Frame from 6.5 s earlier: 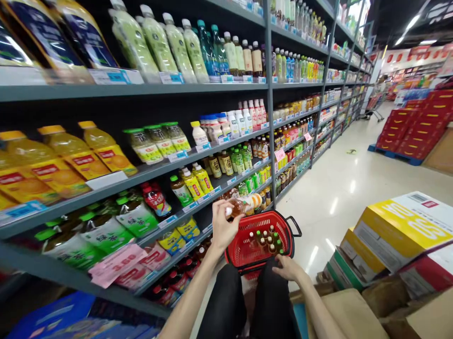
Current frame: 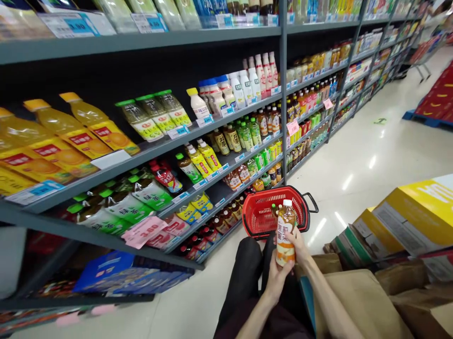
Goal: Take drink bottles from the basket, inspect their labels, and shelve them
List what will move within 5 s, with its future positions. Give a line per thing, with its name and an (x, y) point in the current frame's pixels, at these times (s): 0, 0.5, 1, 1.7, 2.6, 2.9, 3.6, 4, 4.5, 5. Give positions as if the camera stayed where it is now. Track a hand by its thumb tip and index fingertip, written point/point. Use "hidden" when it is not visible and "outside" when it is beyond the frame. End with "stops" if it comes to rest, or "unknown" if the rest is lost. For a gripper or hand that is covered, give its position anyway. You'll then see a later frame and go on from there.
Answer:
white-capped tea bottle with orange and white label: (286, 234) (297, 233) (300, 232) (300, 233) (300, 233) (300, 233) (295, 235) (292, 237) stops
left hand: (291, 261)/(286, 249) (295, 257)/(299, 259) (295, 258)/(297, 256) (294, 261)/(300, 266) (293, 260)/(299, 266) (294, 261)/(299, 264) (299, 266)/(292, 257) (298, 268)/(284, 260) (291, 261)/(292, 255) (288, 259)/(291, 259)
right hand: (286, 230)/(282, 225) (306, 217)/(290, 216) (313, 216)/(293, 214) (316, 218)/(295, 217) (315, 218)/(294, 216) (313, 218)/(295, 217) (305, 216)/(292, 218) (291, 220)/(290, 219) (291, 222)/(290, 221) (286, 227)/(294, 217)

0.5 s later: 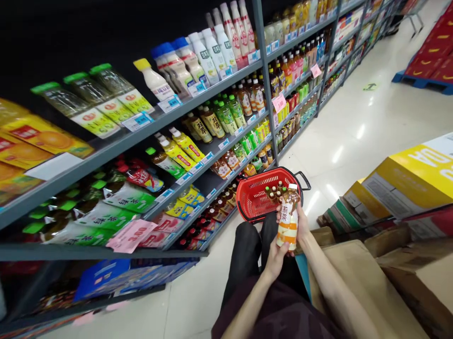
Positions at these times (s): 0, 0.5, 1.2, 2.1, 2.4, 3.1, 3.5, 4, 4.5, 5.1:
left hand: (288, 241)/(292, 240) (288, 241)/(291, 238) (287, 244)/(293, 246) (287, 243)/(293, 246) (287, 244)/(293, 244) (293, 248)/(286, 239) (292, 249)/(278, 243) (285, 245)/(286, 237) stops
right hand: (296, 201)/(281, 201) (304, 198)/(283, 199) (307, 200)/(286, 202) (306, 201)/(285, 201) (304, 201)/(285, 202) (296, 200)/(283, 203) (281, 206)/(281, 204) (282, 207)/(281, 206) (277, 213)/(285, 201) (278, 208)/(282, 201)

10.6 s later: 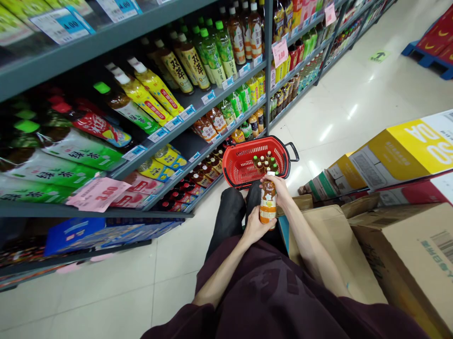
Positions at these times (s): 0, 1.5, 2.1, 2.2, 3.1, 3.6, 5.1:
left hand: (274, 219)/(267, 212) (274, 216)/(268, 211) (270, 212)/(267, 208) (269, 212)/(266, 207) (266, 211)/(268, 205) (269, 219)/(269, 205) (257, 210)/(276, 213)

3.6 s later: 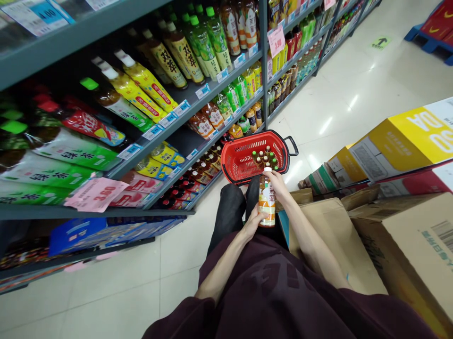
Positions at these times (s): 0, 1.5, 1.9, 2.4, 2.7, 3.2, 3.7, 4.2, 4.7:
white-capped tea bottle with orange and white label: (267, 199) (266, 200) (268, 199) (267, 197) (262, 195) (259, 189) (250, 189) (240, 190) (241, 193)
left hand: (268, 214)/(268, 200) (256, 206)/(275, 208) (264, 204)/(273, 202) (257, 203)/(275, 202) (262, 209)/(265, 202) (262, 209)/(252, 195) (252, 202)/(248, 190) (247, 190)/(244, 181) (240, 196)/(244, 191)
right hand: (263, 172)/(264, 174) (270, 168)/(264, 175) (276, 166)/(269, 171) (277, 165)/(270, 168) (262, 169)/(263, 169) (259, 171)/(260, 168) (245, 183)/(249, 173) (248, 191)/(238, 177) (241, 198)/(235, 185)

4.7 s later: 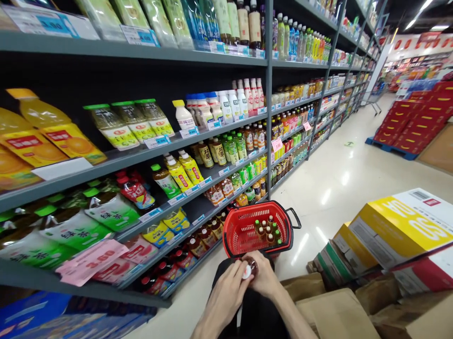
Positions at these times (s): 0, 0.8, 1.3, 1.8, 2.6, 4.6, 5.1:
white-capped tea bottle with orange and white label: (249, 269) (253, 272) hidden hidden hidden (253, 137) (253, 137)
right hand: (247, 277)/(243, 259) (259, 280)/(254, 262) unknown

